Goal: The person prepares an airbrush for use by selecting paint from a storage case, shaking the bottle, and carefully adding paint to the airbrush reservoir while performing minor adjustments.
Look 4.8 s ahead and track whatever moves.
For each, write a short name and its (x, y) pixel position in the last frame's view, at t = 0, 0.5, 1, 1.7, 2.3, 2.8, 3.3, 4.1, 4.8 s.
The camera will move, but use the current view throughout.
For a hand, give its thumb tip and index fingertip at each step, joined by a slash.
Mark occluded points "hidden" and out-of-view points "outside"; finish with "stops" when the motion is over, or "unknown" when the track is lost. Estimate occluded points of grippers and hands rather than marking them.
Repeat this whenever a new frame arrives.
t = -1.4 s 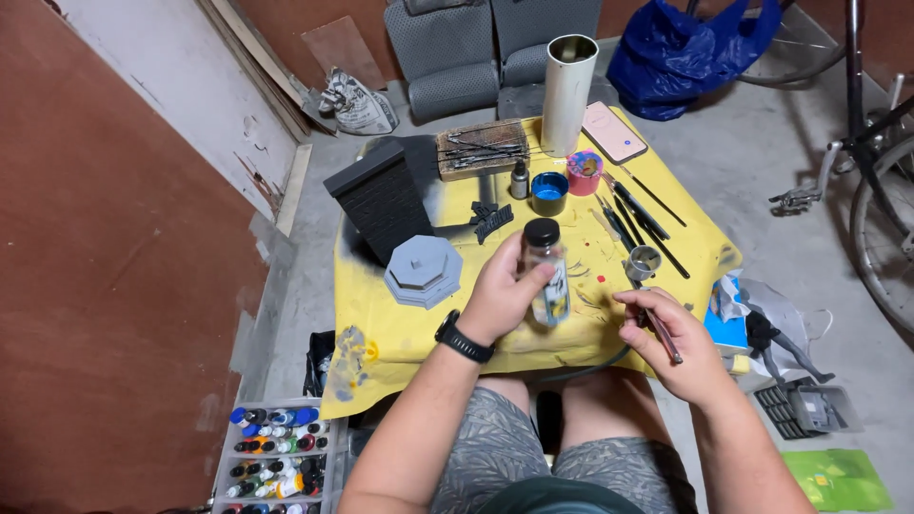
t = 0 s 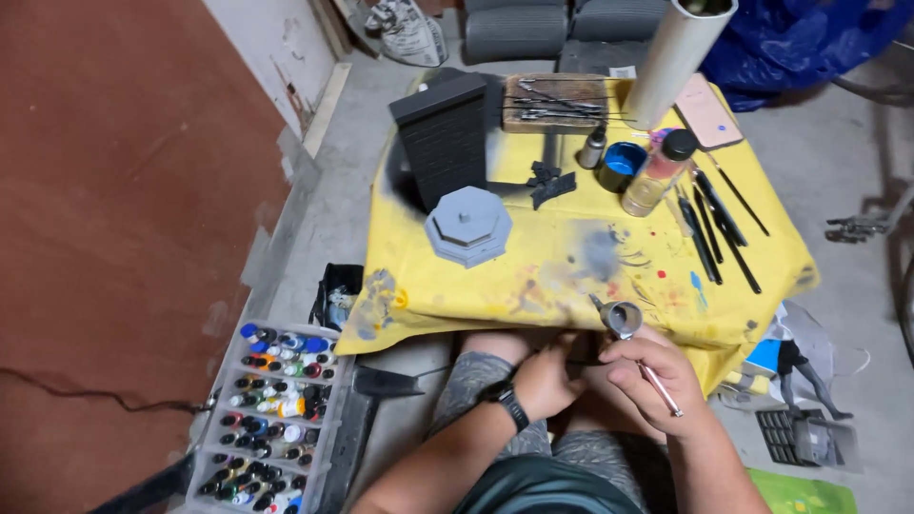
airbrush with metal cup and red handle: (633, 350) (605, 357) (552, 352) (503, 327) (477, 332) (571, 334) (627, 387) (565, 372) (564, 370)
left hand: (587, 375)/(594, 344) (521, 337)/(525, 327) (478, 390)/(475, 383) (482, 396)/(480, 386) (480, 395)/(476, 387) (494, 400)/(497, 390) (608, 394)/(616, 399) (566, 381)/(579, 386) (567, 372)/(581, 393)
right hand: (611, 372)/(604, 361) (584, 383)/(580, 372) (536, 376)/(535, 373) (495, 361)/(487, 351) (468, 360)/(467, 357) (551, 363)/(549, 356) (623, 410)/(612, 392) (780, 312)/(784, 323) (814, 285)/(816, 305)

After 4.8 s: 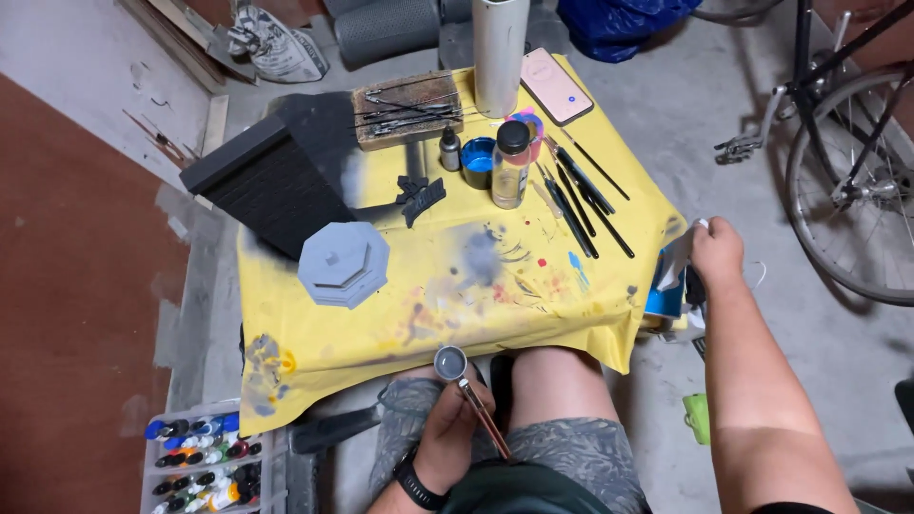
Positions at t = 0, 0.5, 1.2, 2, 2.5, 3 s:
airbrush with metal cup and red handle: (466, 393) (470, 391) (493, 384) (444, 396) (432, 330) (427, 281)
white tissue: (680, 253) (722, 213) (495, 361) (395, 357) (255, 341) (255, 318)
left hand: (467, 395)/(489, 409) (473, 394)/(494, 405) (491, 388)/(508, 375) (416, 395)/(423, 385) (283, 347)/(271, 342) (279, 328)/(276, 331)
right hand: (702, 224)/(708, 242) (765, 212)/(762, 220) (522, 419)/(506, 405) (441, 423)/(428, 391) (421, 334)/(403, 324) (417, 289)/(421, 270)

